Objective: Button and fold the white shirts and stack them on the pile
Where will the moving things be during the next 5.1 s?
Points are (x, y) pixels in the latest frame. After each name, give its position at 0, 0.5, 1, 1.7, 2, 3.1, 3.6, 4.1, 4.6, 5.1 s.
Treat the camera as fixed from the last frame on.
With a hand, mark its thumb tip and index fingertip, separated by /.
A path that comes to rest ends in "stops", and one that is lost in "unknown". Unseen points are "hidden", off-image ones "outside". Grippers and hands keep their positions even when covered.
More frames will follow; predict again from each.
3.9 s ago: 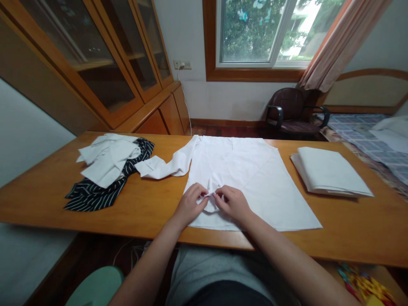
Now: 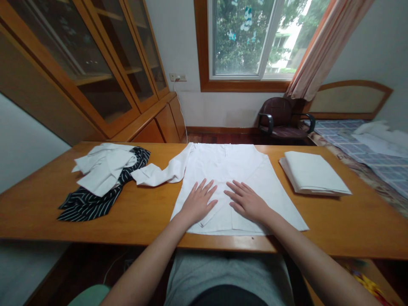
white long-sleeved shirt: (228, 179) (225, 186) (225, 193) (224, 197) (225, 197) (224, 205) stops
left hand: (216, 201)/(218, 187) (210, 211)/(214, 195) (208, 225)/(211, 207) (212, 183)/(212, 174) (209, 175)/(208, 166) (209, 172)/(207, 163) unknown
right hand: (232, 203)/(225, 192) (229, 214)/(221, 201) (227, 229)/(218, 213) (237, 171)/(236, 162) (237, 172)/(237, 164) (234, 170)/(237, 162) (236, 168)/(239, 160) (239, 161)/(244, 154) (240, 160)/(243, 152) (241, 168)/(244, 160)

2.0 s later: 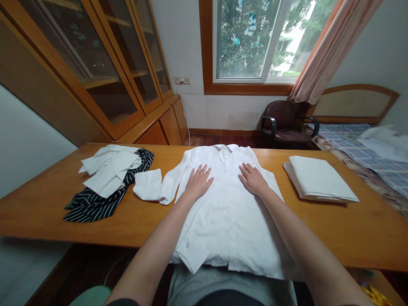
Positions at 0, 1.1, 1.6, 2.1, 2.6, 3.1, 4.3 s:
white long-sleeved shirt: (228, 201) (226, 209) stops
right hand: (240, 176)/(240, 167) (237, 174)/(240, 165) (239, 172)/(243, 163) (243, 165)/(247, 158) (243, 163)/(247, 156) (244, 171)/(248, 163) (244, 176)/(244, 167)

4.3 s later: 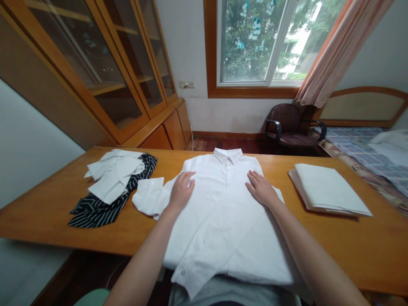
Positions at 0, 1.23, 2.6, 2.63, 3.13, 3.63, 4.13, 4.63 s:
white long-sleeved shirt: (226, 217) (224, 215) (224, 213) (224, 214) (223, 212) (222, 211) (219, 210) (213, 209)
left hand: (191, 179)/(195, 174) (106, 167)/(106, 167) (188, 189)/(193, 179) (188, 188)/(193, 179) (180, 186)/(184, 183) (206, 172)/(207, 167) (204, 167)/(203, 160) (195, 164)/(193, 158)
right hand: (247, 183)/(247, 175) (248, 183)/(247, 175) (235, 188)/(235, 181) (234, 189)/(234, 180) (234, 193)/(232, 183) (245, 203)/(239, 190) (242, 205)/(236, 185) (249, 210)/(240, 188)

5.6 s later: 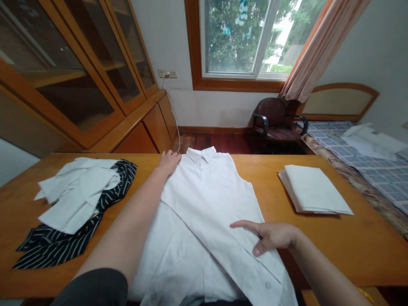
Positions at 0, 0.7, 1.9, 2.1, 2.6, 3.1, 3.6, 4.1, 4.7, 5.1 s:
left hand: (178, 160)/(181, 162) (187, 170)/(190, 166) (174, 187)/(175, 177) (167, 191)/(166, 180) (153, 197)/(156, 186) (146, 194)/(148, 195) (171, 182)/(172, 174) (185, 169)/(181, 161) (182, 165)/(181, 158) (188, 175)/(190, 168)
right hand: (258, 263)/(233, 228) (235, 211)/(229, 204) (224, 215)/(218, 203) (227, 208)/(221, 199) (229, 204)/(224, 198) (230, 204)/(224, 199) (230, 204)/(223, 198) (230, 204)/(224, 198) (233, 197)/(233, 185) (233, 196)/(234, 184)

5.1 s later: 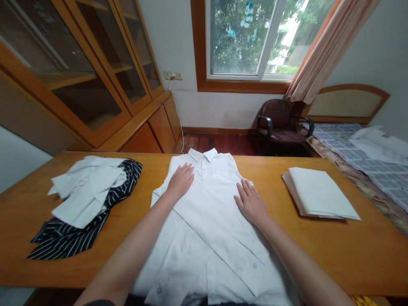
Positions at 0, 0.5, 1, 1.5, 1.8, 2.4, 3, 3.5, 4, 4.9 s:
white long-sleeved shirt: (206, 221) (207, 215) (205, 209) (205, 207) (206, 209) stops
left hand: (192, 175)/(193, 168) (197, 196)/(199, 183) (197, 185)/(198, 174) (196, 184)/(197, 174) (219, 210)/(222, 207) (229, 227)/(230, 226) (229, 226)/(231, 223) (234, 222)/(235, 220) (231, 224)/(231, 223) (241, 228)/(242, 229)
right hand: (236, 197)/(237, 185) (235, 193)/(237, 181) (234, 194)/(233, 182) (246, 210)/(238, 203) (249, 216)/(243, 214) (253, 234)/(254, 234) (251, 236)/(250, 237) (252, 238)/(250, 239) (253, 236)/(248, 234) (248, 239)/(246, 236)

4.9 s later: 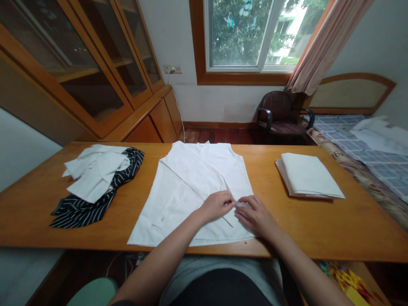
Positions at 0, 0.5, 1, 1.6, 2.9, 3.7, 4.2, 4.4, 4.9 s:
right hand: (239, 214)/(237, 211) (238, 211)/(234, 210) (239, 209)/(236, 208) (240, 207)/(237, 205) (240, 205)/(238, 207) (239, 206)/(236, 203) (238, 205)/(236, 202) (239, 205)/(237, 205) (239, 207)/(237, 207)

